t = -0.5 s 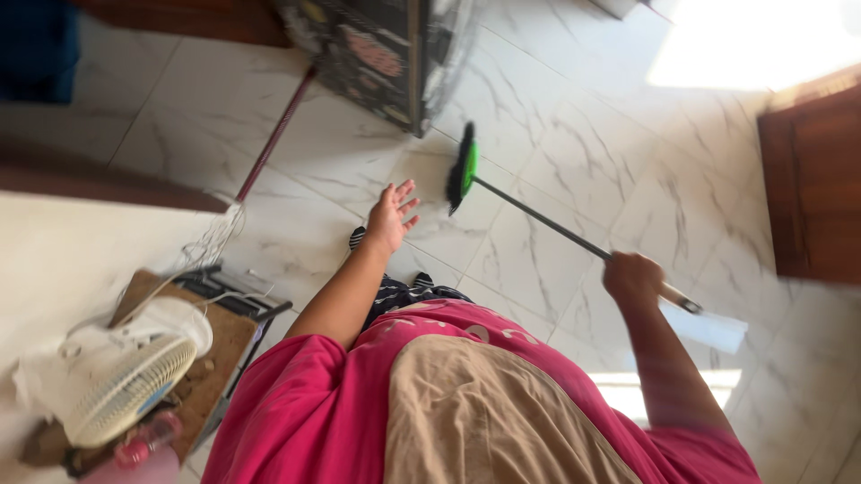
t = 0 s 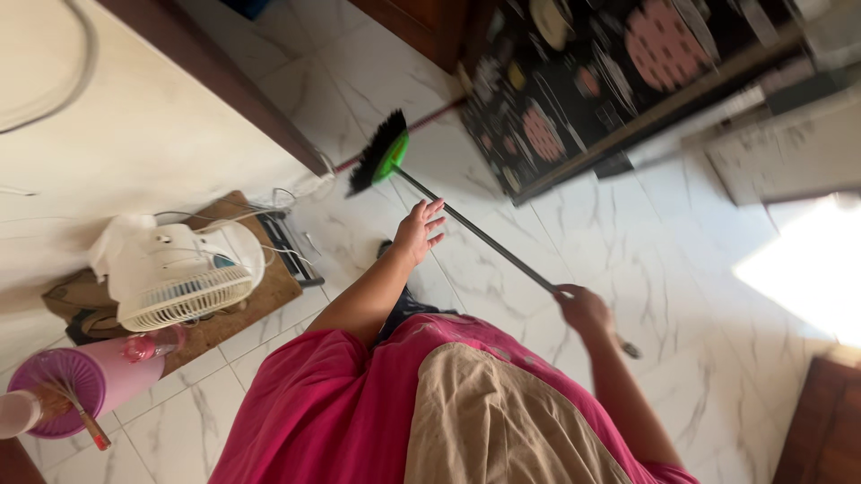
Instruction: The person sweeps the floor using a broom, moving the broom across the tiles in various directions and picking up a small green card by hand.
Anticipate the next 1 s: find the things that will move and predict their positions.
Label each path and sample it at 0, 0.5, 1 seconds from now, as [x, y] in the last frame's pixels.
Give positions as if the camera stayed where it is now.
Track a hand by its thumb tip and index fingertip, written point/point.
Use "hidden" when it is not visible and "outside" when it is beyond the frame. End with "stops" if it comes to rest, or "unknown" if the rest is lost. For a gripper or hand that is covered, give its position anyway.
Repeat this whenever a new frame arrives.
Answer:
broom with green head and black bristles: [471, 227] [389, 79] outside
left hand: [424, 202]/[443, 201] [315, 110]/[338, 108] [305, 6]/[321, 8]
right hand: [555, 294]/[558, 290] [474, 117]/[477, 113] outside

